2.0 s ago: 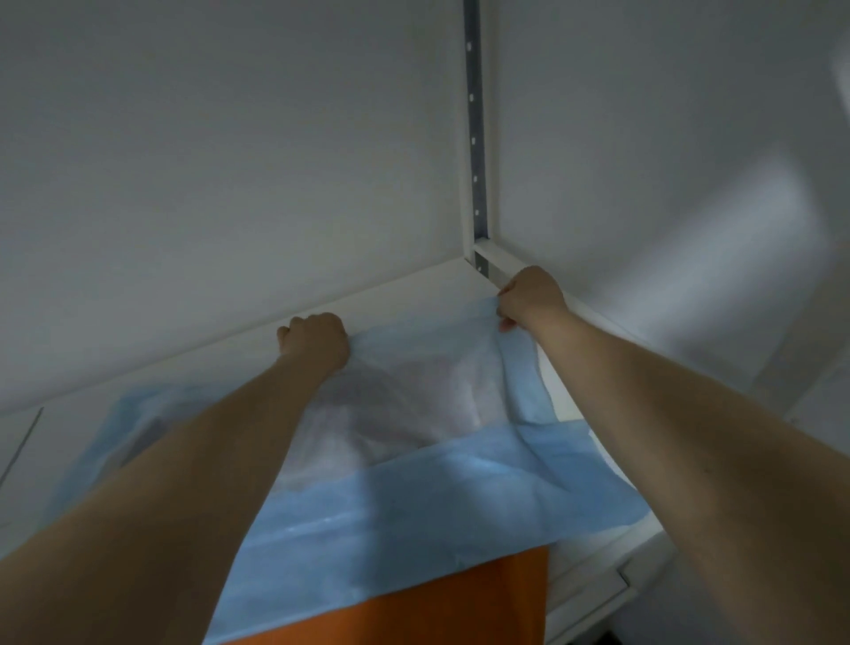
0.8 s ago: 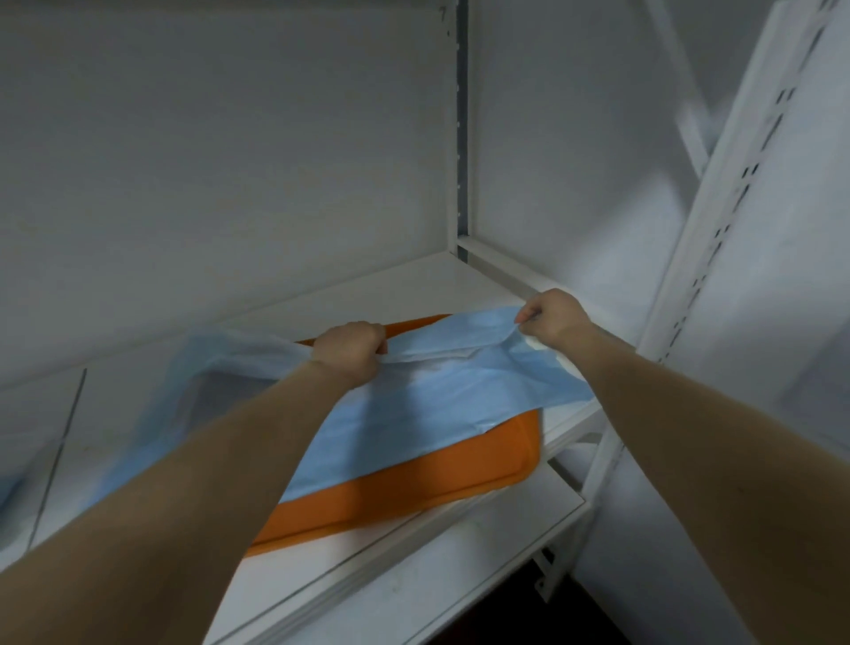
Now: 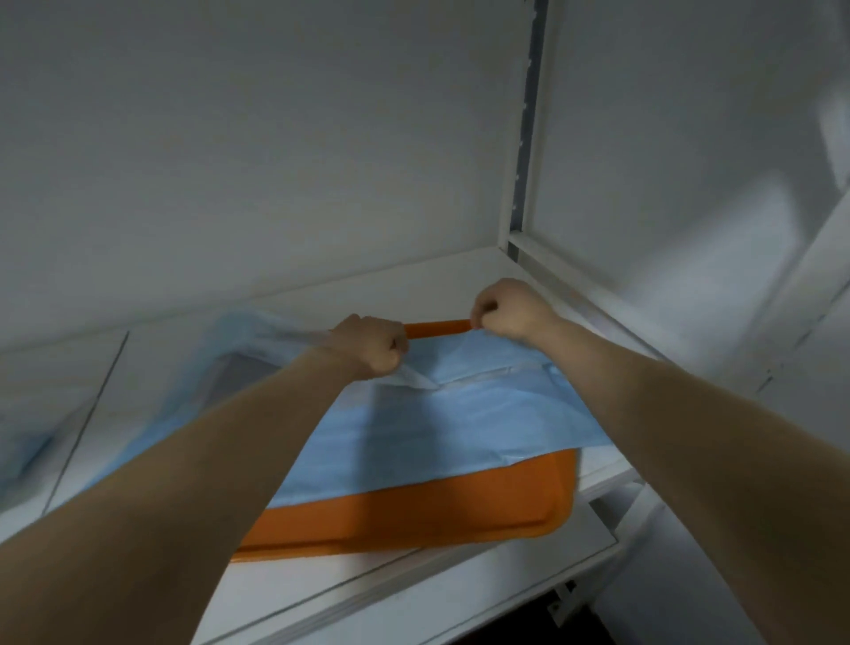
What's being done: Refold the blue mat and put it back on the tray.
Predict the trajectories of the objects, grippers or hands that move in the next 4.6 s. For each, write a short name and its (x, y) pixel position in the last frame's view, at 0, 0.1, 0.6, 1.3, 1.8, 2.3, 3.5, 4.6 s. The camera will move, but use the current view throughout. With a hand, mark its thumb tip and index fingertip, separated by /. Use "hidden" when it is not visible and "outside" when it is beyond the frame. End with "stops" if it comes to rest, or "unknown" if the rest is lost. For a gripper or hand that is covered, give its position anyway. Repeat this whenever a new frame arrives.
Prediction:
blue mat: (372, 419) (369, 418) (373, 414) (365, 418) (354, 421) (347, 422) (358, 413) (375, 414)
left hand: (402, 346)/(408, 346) (366, 350)/(388, 337) (318, 361)/(331, 341) (248, 340)/(257, 333) (184, 357)/(203, 349) (146, 396)/(136, 412) (151, 354)/(166, 342) (374, 384)/(381, 384)
right hand: (492, 321)/(475, 326) (449, 333)/(435, 339) (378, 371)/(380, 364) (378, 371)/(367, 373) (375, 391)/(355, 382) (333, 386)/(354, 395) (367, 325)/(372, 330) (455, 338)/(449, 329)

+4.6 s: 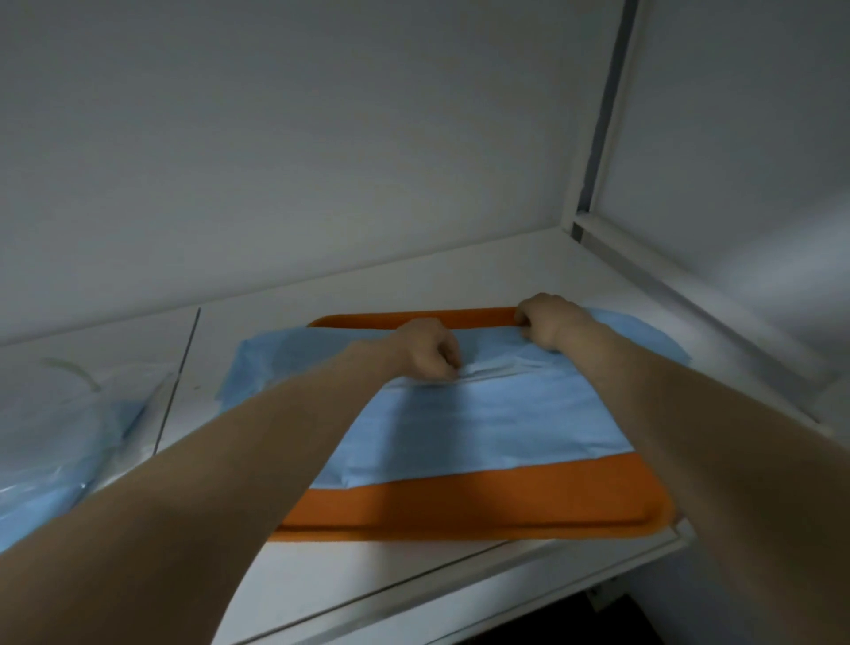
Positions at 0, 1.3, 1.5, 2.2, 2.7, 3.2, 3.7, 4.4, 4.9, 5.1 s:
blue mat: (445, 399) (485, 395) (488, 394) (483, 392) (490, 389) (477, 391) (476, 386) (475, 401) (456, 411) (445, 421)
left hand: (449, 370)/(453, 370) (535, 309)/(531, 316) (541, 309)/(535, 318) (534, 299)/(536, 303) (568, 308)/(573, 295) (501, 307)/(504, 297) (481, 302)/(475, 311) (512, 338)/(513, 327) (534, 443)/(543, 426) (488, 413)/(509, 387)
right hand: (527, 325)/(518, 314) (667, 297)/(649, 282) (644, 304)/(642, 306) (629, 298)/(628, 292) (669, 295)/(654, 290) (628, 298)/(605, 291) (613, 286)/(596, 284) (705, 340)/(681, 328) (718, 410)/(702, 411) (661, 367)/(644, 369)

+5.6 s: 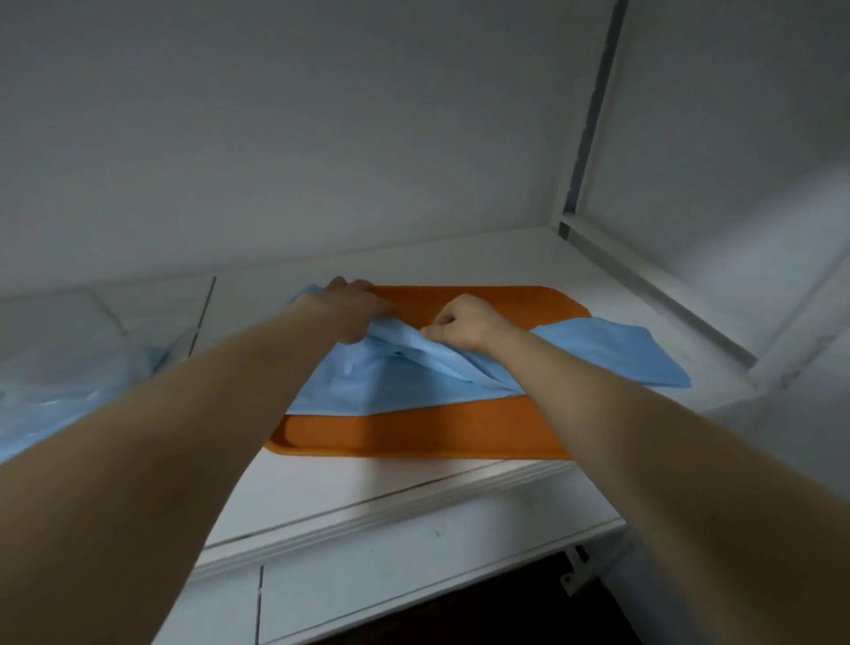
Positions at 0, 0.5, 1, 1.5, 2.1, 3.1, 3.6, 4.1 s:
blue mat: (445, 367) (447, 365) (434, 372) (433, 380) (431, 371) (389, 378) (393, 378) (405, 378)
left hand: (369, 322)/(397, 310) (336, 293)/(336, 277) (255, 317)/(276, 307) (214, 390)/(244, 382) (257, 345)/(283, 323) (204, 394)/(183, 417) (177, 416)/(174, 414) (164, 368)/(167, 413)
right hand: (422, 331)/(436, 338) (404, 314)/(399, 307) (395, 346)/(385, 336) (373, 396)/(366, 390) (355, 336)/(352, 328) (235, 416)/(243, 392) (244, 396)/(247, 395) (230, 389)/(223, 378)

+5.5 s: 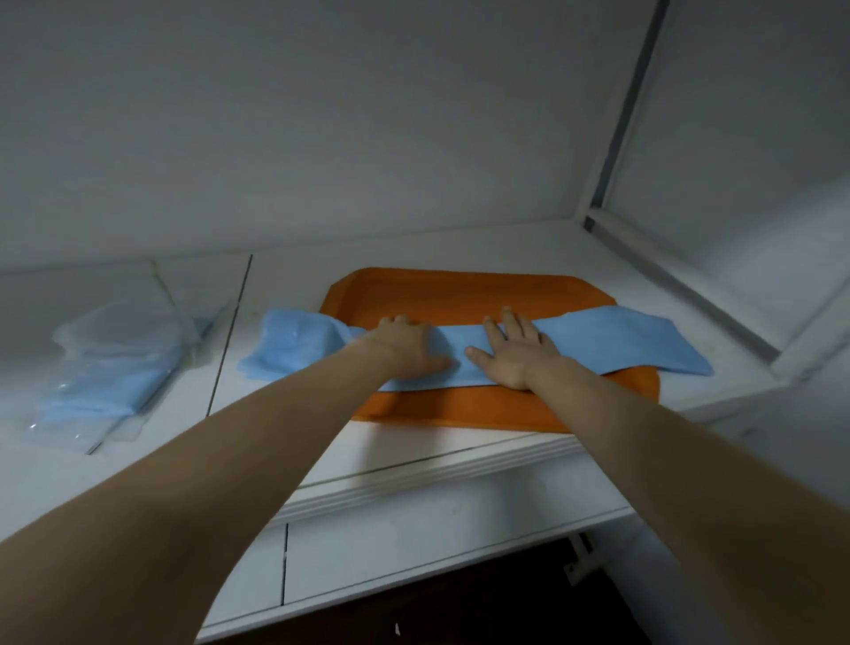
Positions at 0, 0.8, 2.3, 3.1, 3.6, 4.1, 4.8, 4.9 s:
blue mat: (465, 351) (459, 350) (488, 361) (441, 364) (417, 351) (415, 353) (407, 360) (410, 363)
left hand: (454, 361)/(424, 323) (595, 326)/(589, 313) (617, 281)/(619, 299) (526, 317)/(512, 281) (581, 358)/(575, 330) (574, 357)/(557, 321) (528, 292)/(519, 318) (520, 321)/(508, 326)
right hand: (468, 349)/(489, 316) (674, 312)/(665, 301) (660, 293)/(662, 288) (593, 307)/(578, 306) (593, 325)/(575, 318) (593, 322)/(597, 312) (533, 314)/(528, 319) (543, 315)/(534, 317)

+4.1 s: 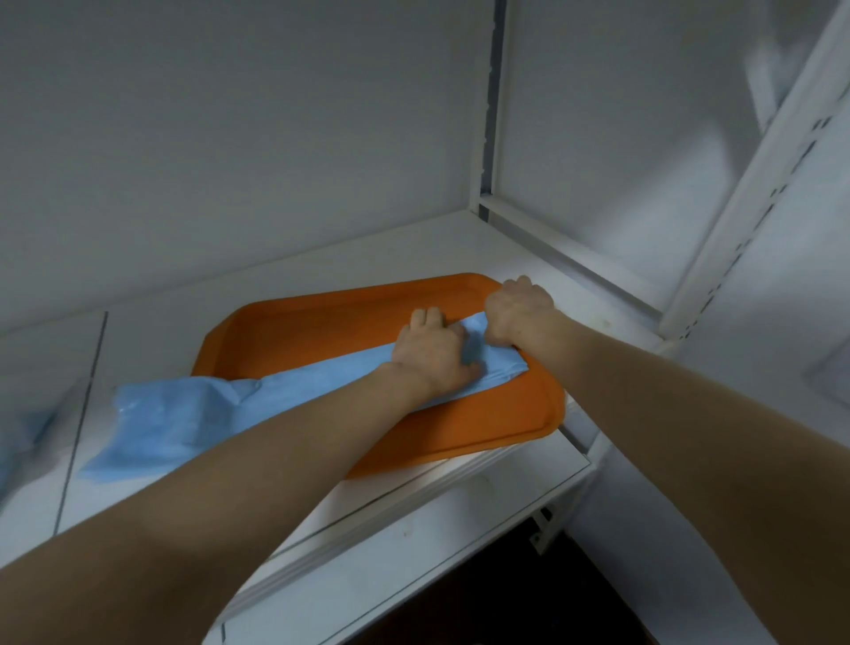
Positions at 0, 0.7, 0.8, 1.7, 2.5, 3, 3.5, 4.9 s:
blue mat: (319, 392) (308, 404) (314, 406) (297, 393) (368, 366) (371, 379) (346, 368) (342, 378)
left hand: (481, 363)/(461, 326) (423, 304)/(421, 332) (422, 336)/(412, 342) (450, 390)/(427, 332) (437, 373)/(427, 337) (424, 330)/(404, 331) (436, 356)/(424, 321) (392, 360)/(381, 330)
right hand: (496, 321)/(500, 308) (432, 327)/(430, 332) (444, 325)/(436, 328) (442, 349)/(455, 351) (476, 323)/(492, 310) (441, 311)/(442, 322) (444, 354)/(462, 352) (403, 361)/(416, 344)

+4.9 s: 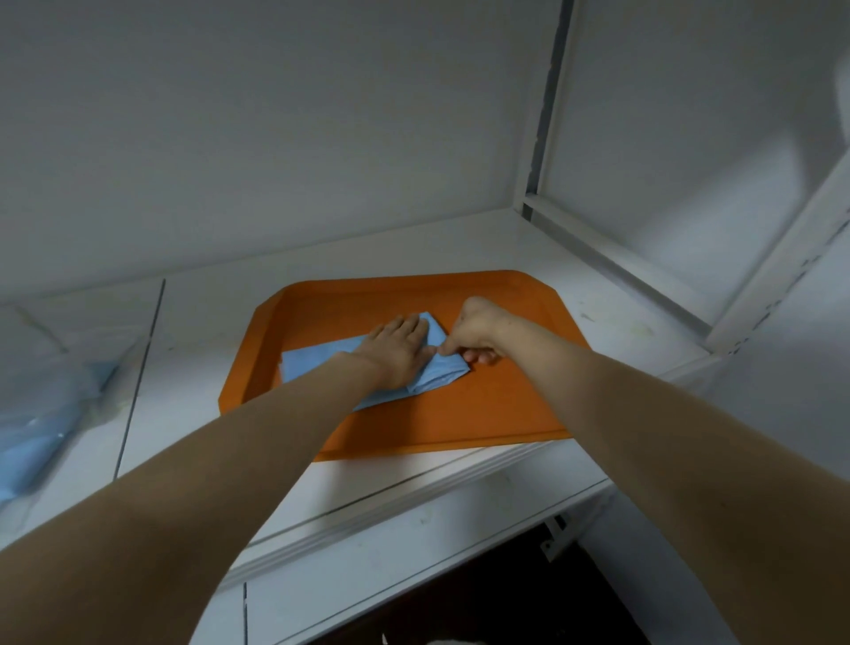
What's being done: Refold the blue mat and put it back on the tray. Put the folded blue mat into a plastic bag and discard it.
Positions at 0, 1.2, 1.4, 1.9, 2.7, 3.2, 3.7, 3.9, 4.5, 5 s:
blue mat: (379, 362) (403, 360) (406, 360) (404, 350) (379, 360) (387, 349) (375, 383) stops
clear plastic bag: (42, 366) (42, 366) (42, 366) (42, 366) (42, 366) (42, 366) (42, 366) (42, 366) outside (40, 379)
left hand: (430, 348)/(421, 318) (416, 339)/(395, 319) (414, 349)/(397, 320) (360, 273)/(354, 297) (367, 345)/(378, 326) (375, 342)/(357, 335) (290, 321)/(274, 325) (178, 346)/(177, 334) (53, 402)/(53, 377) (50, 270)/(65, 277)
right hand: (442, 350)/(454, 335) (420, 343)/(448, 346) (418, 355)/(444, 340) (391, 342)/(405, 333) (395, 347)/(391, 335) (385, 331)/(394, 322) (335, 320)/(339, 313) (271, 326)/(267, 329) (175, 344)/(172, 349) (124, 332)/(170, 290)

